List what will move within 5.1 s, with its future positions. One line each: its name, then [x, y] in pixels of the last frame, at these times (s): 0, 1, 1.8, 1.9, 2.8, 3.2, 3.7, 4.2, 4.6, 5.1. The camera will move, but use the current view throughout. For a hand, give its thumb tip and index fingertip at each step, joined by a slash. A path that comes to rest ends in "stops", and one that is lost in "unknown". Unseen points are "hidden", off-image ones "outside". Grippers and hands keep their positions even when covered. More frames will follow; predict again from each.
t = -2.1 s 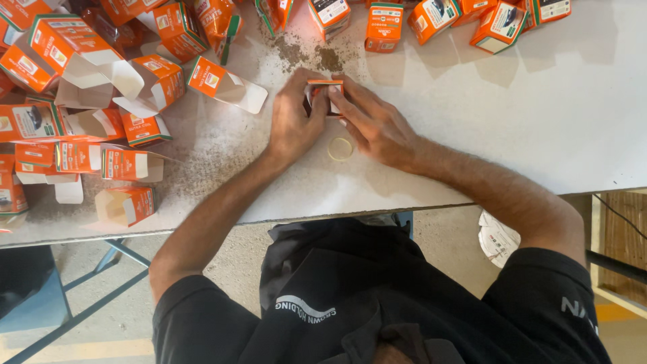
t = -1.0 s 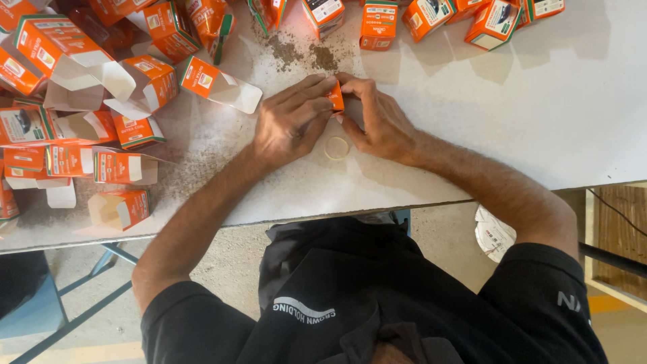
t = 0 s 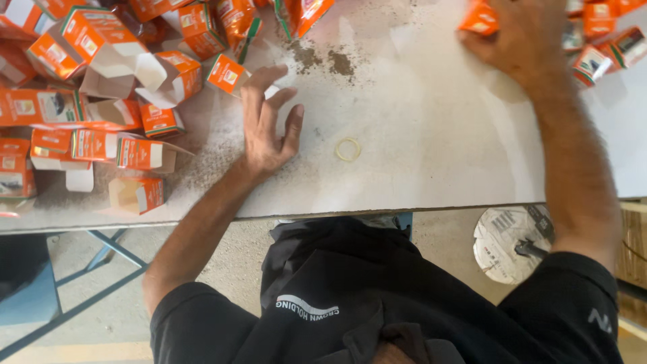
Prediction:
small orange carton: [481, 18] [507, 27] stops
small orange carton: [231, 77] [352, 109] [358, 115] [354, 118] [340, 107] [342, 110] [345, 113] [366, 115] hidden hidden
small orange carton: [103, 42] [103, 42] [103, 42] [103, 42] [103, 42] [103, 42] [103, 42] [103, 42] [166, 41] [430, 60]
small orange carton: [177, 77] [177, 77] [177, 77] [177, 77] [177, 77] [177, 77] [177, 77] [177, 77] [218, 81] [313, 65]
orange plastic pouch: hidden hidden [354, 131] [352, 133] [336, 106] hidden hidden hidden hidden hidden
small orange carton: [592, 65] [593, 79] stops
right hand: [473, 39]/[490, 9] [348, 134]/[361, 93] [358, 132]/[364, 106] [353, 138]/[361, 108] [347, 135]/[350, 98] [344, 134]/[348, 106] [347, 135]/[369, 110] [368, 123]/[372, 95] [356, 133]/[366, 91] [402, 88]/[413, 63]

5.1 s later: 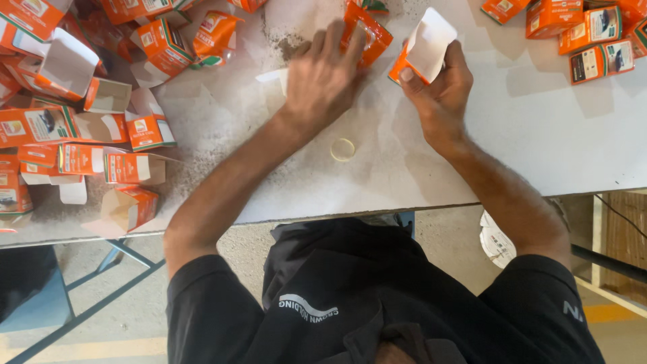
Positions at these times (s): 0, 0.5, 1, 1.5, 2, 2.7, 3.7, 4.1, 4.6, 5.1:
small orange carton: [423, 51] [364, 102] [359, 106] [348, 99] [355, 100] [356, 101] hidden hidden hidden hidden
small orange carton: [281, 81] [281, 81] [281, 81] [281, 81] [281, 81] [281, 81] [356, 106] [357, 93] [356, 100] [352, 96]
orange plastic pouch: [364, 35] [305, 89] [351, 107] [346, 98] hidden hidden hidden hidden hidden hidden
orange plastic pouch: [214, 37] [214, 37] [214, 37] [214, 37] [214, 37] [214, 37] [214, 37] [269, 56] [353, 104] [348, 96]
left hand: [348, 62]/[353, 27] [321, 97]/[311, 83] [349, 113]/[353, 101] [342, 89]/[341, 79] [338, 92]/[340, 91] [348, 117]/[349, 102] [321, 91]/[327, 71] [263, 73]/[264, 45] [351, 120]/[351, 98] [342, 89]/[338, 72]
right hand: [397, 80]/[408, 52] [352, 129]/[368, 91] [350, 129]/[362, 90] [351, 124]/[364, 82] [354, 122]/[358, 99] [353, 120]/[373, 92] [343, 126]/[347, 71] [354, 117]/[361, 69] [353, 123]/[358, 83] [351, 123]/[366, 72]

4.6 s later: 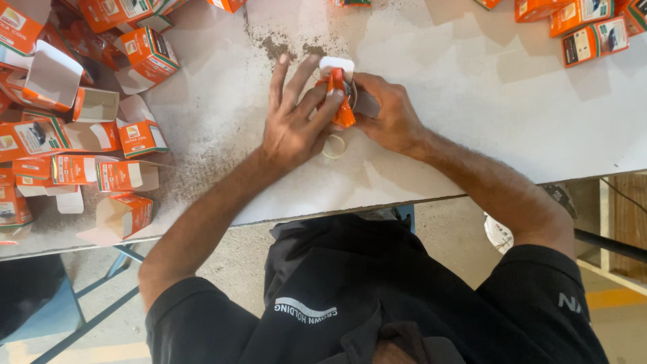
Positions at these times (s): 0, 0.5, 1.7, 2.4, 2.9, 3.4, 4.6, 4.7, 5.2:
small orange carton: [339, 96] [334, 92] [340, 99] [441, 0] stops
small orange carton: hidden hidden hidden hidden [345, 89] [341, 95] [331, 89] [329, 93] [328, 97]
orange plastic pouch: outside outside outside outside outside [289, 22] [336, 96] hidden hidden
left hand: [340, 116]/[338, 93] [330, 84]/[324, 68] [342, 119]/[332, 104] unknown
right hand: [343, 118]/[345, 77] [340, 119]/[352, 66] [341, 118]/[342, 99] [344, 98]/[358, 51] [347, 109]/[351, 64] [342, 120]/[347, 79] [336, 119]/[349, 74] [340, 118]/[343, 80] [335, 118]/[344, 94]

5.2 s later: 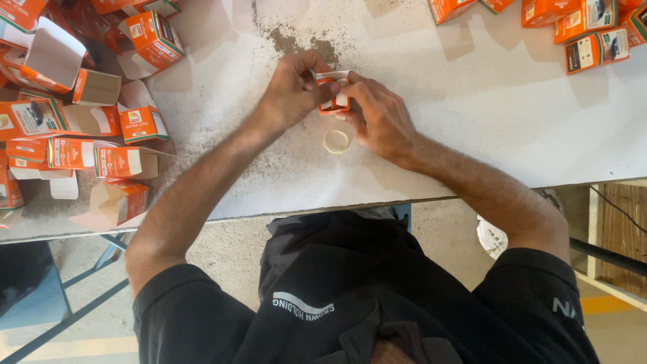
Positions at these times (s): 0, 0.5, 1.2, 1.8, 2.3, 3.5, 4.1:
small orange carton: [333, 94] [333, 99] [324, 91] [413, 11] stops
small orange carton: hidden hidden hidden [354, 81] [348, 88] [337, 86] [336, 88]
left hand: [339, 88]/[332, 83] [333, 103]/[333, 94] [310, 123]/[317, 93] [343, 98]/[342, 81] [324, 15]/[322, 3] [343, 86]/[334, 74] [331, 80]/[337, 77]
right hand: [338, 116]/[348, 92] [345, 116]/[361, 88] [351, 97]/[355, 57] [338, 114]/[359, 46] [353, 112]/[353, 70] [336, 115]/[349, 64] [344, 113]/[340, 85]

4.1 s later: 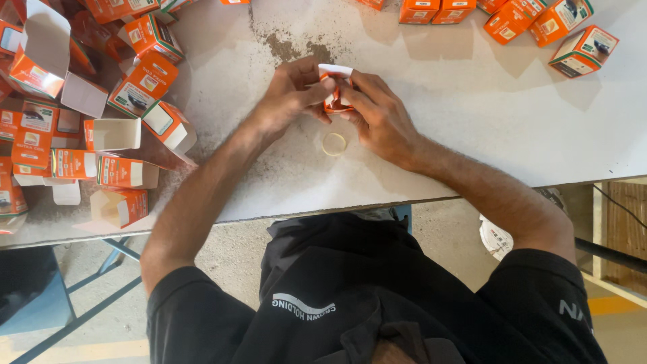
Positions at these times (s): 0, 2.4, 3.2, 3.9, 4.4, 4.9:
small orange carton: hidden [323, 99] [331, 112] [325, 106] stops
orange plastic pouch: hidden hidden [294, 124] [322, 107] [315, 106] hidden
right hand: [345, 115]/[340, 88] [332, 128]/[340, 87] [335, 132]/[333, 100] [330, 131]/[330, 90] [333, 130]/[327, 99] [333, 128]/[342, 100]

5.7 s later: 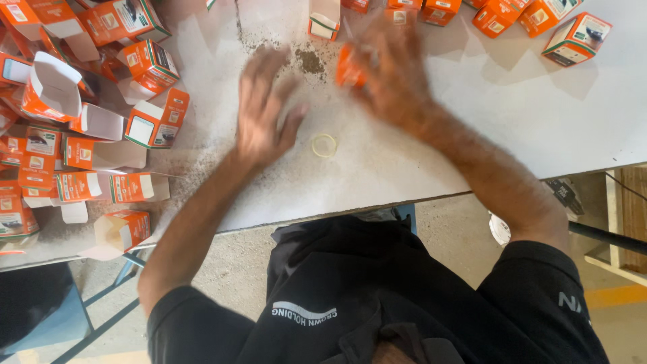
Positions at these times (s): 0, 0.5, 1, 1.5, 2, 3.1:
small orange carton: [352, 66] [439, 32] stops
small orange carton: [325, 20] [355, 52] [337, 82] [342, 106] [330, 97] [324, 96]
left hand: [310, 105]/[303, 79] [339, 48]/[339, 40] unknown
right hand: [349, 89]/[353, 40] [344, 92]/[367, 28] [344, 110]/[349, 61] [337, 112]/[338, 83] [333, 124]/[334, 80] [332, 119]/[332, 95]

